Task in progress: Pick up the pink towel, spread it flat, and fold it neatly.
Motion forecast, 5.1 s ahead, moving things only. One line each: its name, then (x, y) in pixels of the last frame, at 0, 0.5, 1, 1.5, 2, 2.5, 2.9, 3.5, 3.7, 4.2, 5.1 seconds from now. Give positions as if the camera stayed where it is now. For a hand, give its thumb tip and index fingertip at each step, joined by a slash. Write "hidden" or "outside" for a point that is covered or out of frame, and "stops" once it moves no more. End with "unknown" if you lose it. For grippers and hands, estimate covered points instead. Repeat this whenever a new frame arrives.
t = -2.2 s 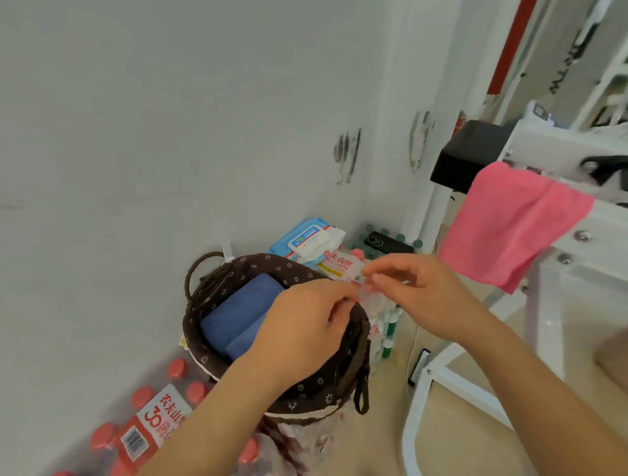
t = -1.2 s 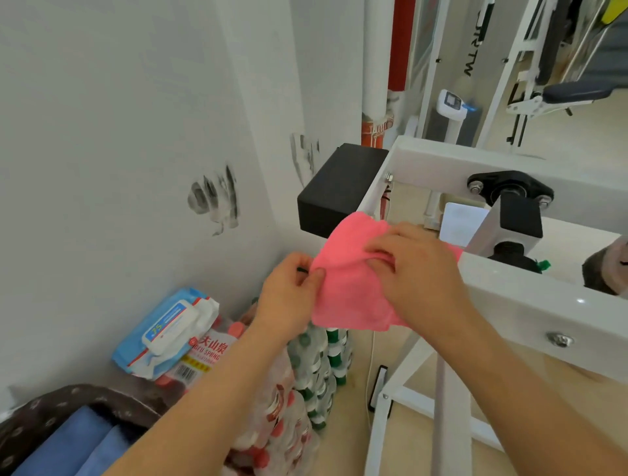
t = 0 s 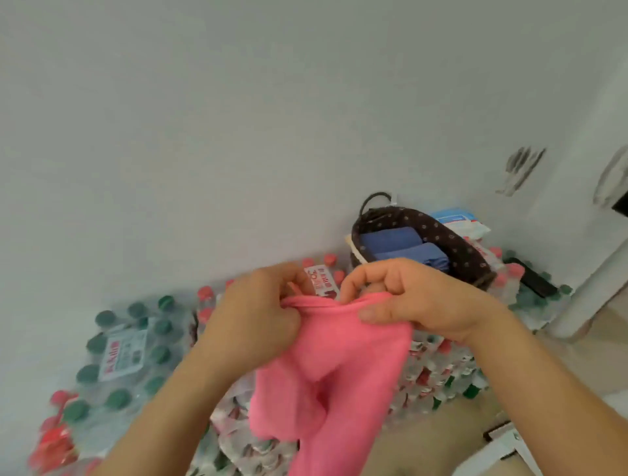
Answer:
pink towel: (339, 373) (181, 374) (210, 345) (216, 331) (195, 334) (196, 332) (192, 333) (226, 314) (229, 305) (233, 301) (261, 301)
left hand: (287, 316)/(312, 302) (8, 399)/(40, 373) (71, 328)/(67, 326) (64, 342)/(68, 337) (76, 308)/(66, 324) (110, 340)/(116, 326) (177, 311)/(198, 302) (297, 270)/(306, 266) (290, 241)/(291, 241) (289, 230)/(291, 231) (309, 229)/(306, 230)
right hand: (357, 321)/(342, 307) (229, 308)/(230, 304) (246, 272)/(243, 268) (136, 323)/(135, 325) (142, 323)/(148, 309) (144, 312)/(162, 296) (296, 297)/(316, 291) (301, 272)/(300, 270) (302, 283)/(302, 277) (297, 276)/(294, 275) (355, 326)/(358, 341)

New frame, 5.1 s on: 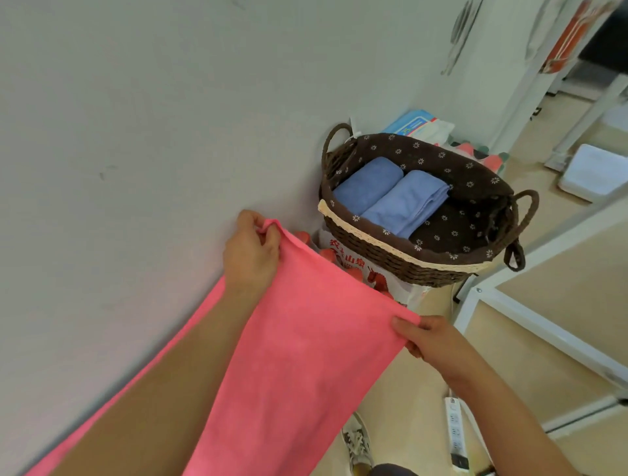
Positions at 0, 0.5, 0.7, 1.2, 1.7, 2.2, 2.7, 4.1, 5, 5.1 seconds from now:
pink towel: (270, 378) (277, 362) (271, 371) (225, 403) (225, 403) (183, 467) (165, 475) (248, 405) (270, 372) (267, 367)
left hand: (269, 222)/(263, 225) (302, 236)/(293, 222) (327, 281)/(320, 251) (295, 363)/(284, 327) outside outside outside (105, 341)/(114, 321) (250, 282)/(256, 276) (244, 274)/(250, 271)
right hand: (388, 321)/(407, 343) (407, 301)/(416, 316) (384, 311)/(388, 290) (348, 324)/(363, 291) outside/(153, 445) outside outside (288, 455)/(296, 449) (249, 260)/(250, 267) (238, 294)/(255, 306)

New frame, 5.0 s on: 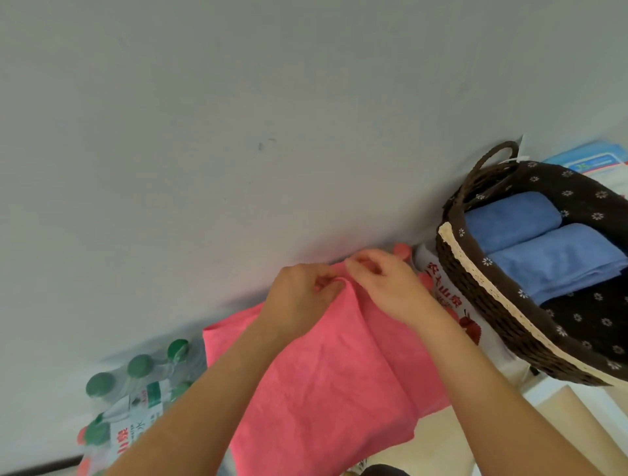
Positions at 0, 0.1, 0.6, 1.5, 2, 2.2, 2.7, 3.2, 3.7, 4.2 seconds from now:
pink towel: (329, 378) (329, 374) (347, 364) (360, 364) (364, 368) (365, 368) (344, 357) (350, 400) (313, 410) (313, 395)
left hand: (339, 282)/(346, 277) (337, 271)/(343, 270) (364, 247)/(364, 246) (380, 271)/(382, 245) (376, 268)/(387, 259) (377, 261)/(384, 252) (223, 321)/(216, 334) (252, 342)/(258, 350) outside (233, 425)/(255, 417)
right hand: (346, 260)/(344, 265) (328, 292)/(338, 309) (400, 295)/(412, 306) (391, 280)/(392, 271) (387, 272)/(395, 263) (387, 267)/(398, 259) (394, 219)/(389, 209) (450, 301)/(455, 293) (255, 312)/(241, 308) (357, 302)/(344, 293)

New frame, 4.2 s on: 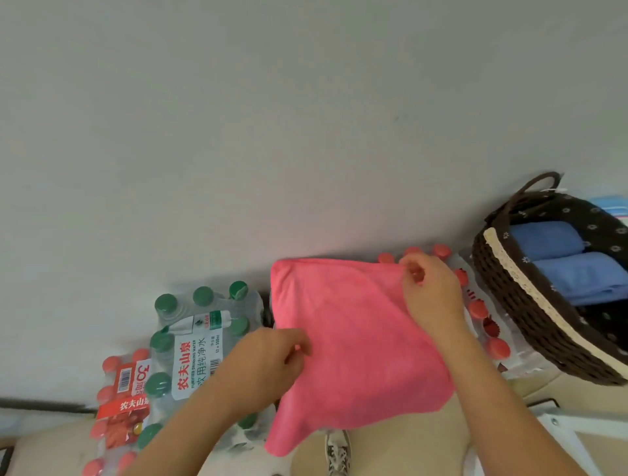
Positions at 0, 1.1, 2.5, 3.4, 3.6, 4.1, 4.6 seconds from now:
pink towel: (358, 345) (379, 336) (391, 320) (393, 344) (400, 360) (411, 361) (426, 344)
left hand: (300, 345)/(316, 345) (421, 265)/(430, 263) (369, 322)/(380, 316) (323, 430)/(312, 429) (317, 455)/(333, 458) (332, 445)/(347, 448) (328, 417)/(341, 415)
right hand: (410, 275)/(400, 266) (430, 288)/(436, 284) (452, 296)/(465, 276) (499, 379)/(517, 374) (519, 395)/(530, 387) (522, 410)/(515, 403) (534, 393)/(529, 386)

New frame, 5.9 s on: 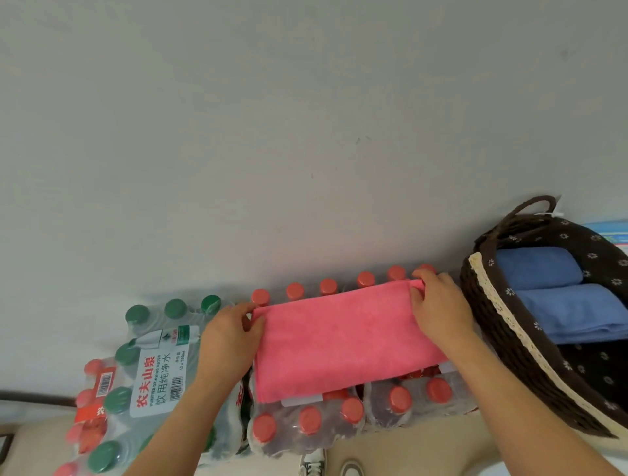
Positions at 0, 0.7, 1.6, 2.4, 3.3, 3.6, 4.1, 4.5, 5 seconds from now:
pink towel: (343, 340) (350, 342) (342, 332) (345, 359) (353, 365) (352, 361) (344, 358) (337, 357) (329, 357)
left hand: (261, 312)/(261, 307) (265, 316)/(270, 311) (250, 380)/(268, 379) (300, 431)/(292, 416) (240, 330)/(247, 332) (259, 324)/(248, 340) (247, 319)/(239, 331) (251, 332)/(245, 329) (226, 366)/(251, 364)
right hand: (417, 288)/(417, 276) (412, 287)/(391, 283) (447, 354)/(437, 340) (439, 385)/(435, 373) (355, 354)/(350, 323) (262, 394)/(277, 336) (248, 423)/(255, 425) (248, 447)/(245, 426) (275, 411)/(273, 411)

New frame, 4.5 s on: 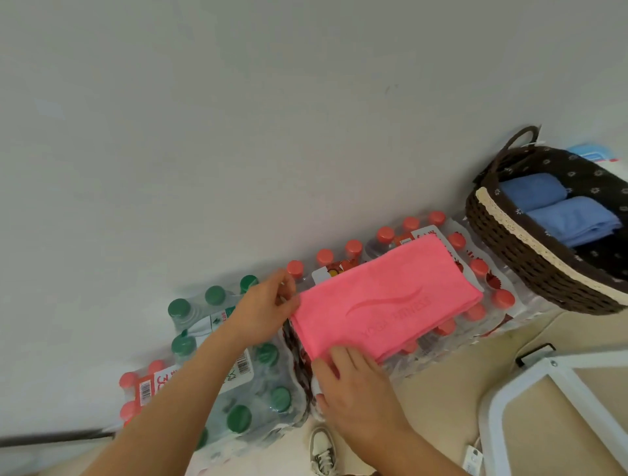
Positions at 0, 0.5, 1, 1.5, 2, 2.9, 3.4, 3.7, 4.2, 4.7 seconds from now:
pink towel: (386, 299) (382, 299) (351, 308) (395, 299) (405, 285) (373, 291) (367, 288) (358, 309) stops
left hand: (298, 299)/(295, 296) (284, 333)/(312, 322) (335, 176)/(337, 170) (432, 226)/(438, 221) (429, 214)/(422, 220) (331, 268)/(332, 260) (322, 296)/(316, 283) (353, 354)/(330, 337) (322, 290)/(316, 271) (315, 293)/(320, 264)
right hand: (326, 395)/(319, 377) (349, 353)/(346, 355) (428, 240)/(409, 228) (483, 267)/(477, 269) (457, 274)/(451, 271) (366, 364)/(362, 350) (371, 364)/(355, 342) (405, 344)/(392, 337) (368, 265)/(370, 252) (359, 282)/(355, 254)

